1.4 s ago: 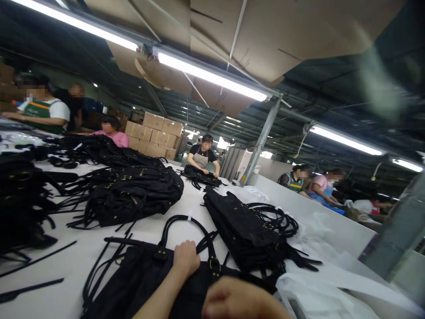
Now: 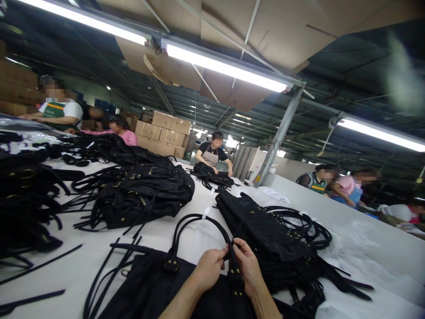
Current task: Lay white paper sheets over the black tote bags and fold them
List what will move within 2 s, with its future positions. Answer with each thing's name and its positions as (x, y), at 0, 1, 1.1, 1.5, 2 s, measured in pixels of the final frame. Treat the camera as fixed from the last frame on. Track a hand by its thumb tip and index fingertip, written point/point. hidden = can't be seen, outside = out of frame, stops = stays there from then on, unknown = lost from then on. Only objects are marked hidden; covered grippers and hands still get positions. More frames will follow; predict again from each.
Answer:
black tote bag: (189, 294) (195, 303) stops
white paper sheet: (201, 239) (206, 248) (205, 248) (207, 246) (235, 257)
left hand: (223, 258)/(227, 271) (192, 254)/(190, 233) (194, 247)/(191, 235) (208, 240)/(209, 239) (213, 253)/(218, 245)
right hand: (233, 244)/(233, 241) (226, 246)/(221, 245) (221, 251)/(217, 255) (224, 240)/(220, 239) (231, 276)/(220, 257)

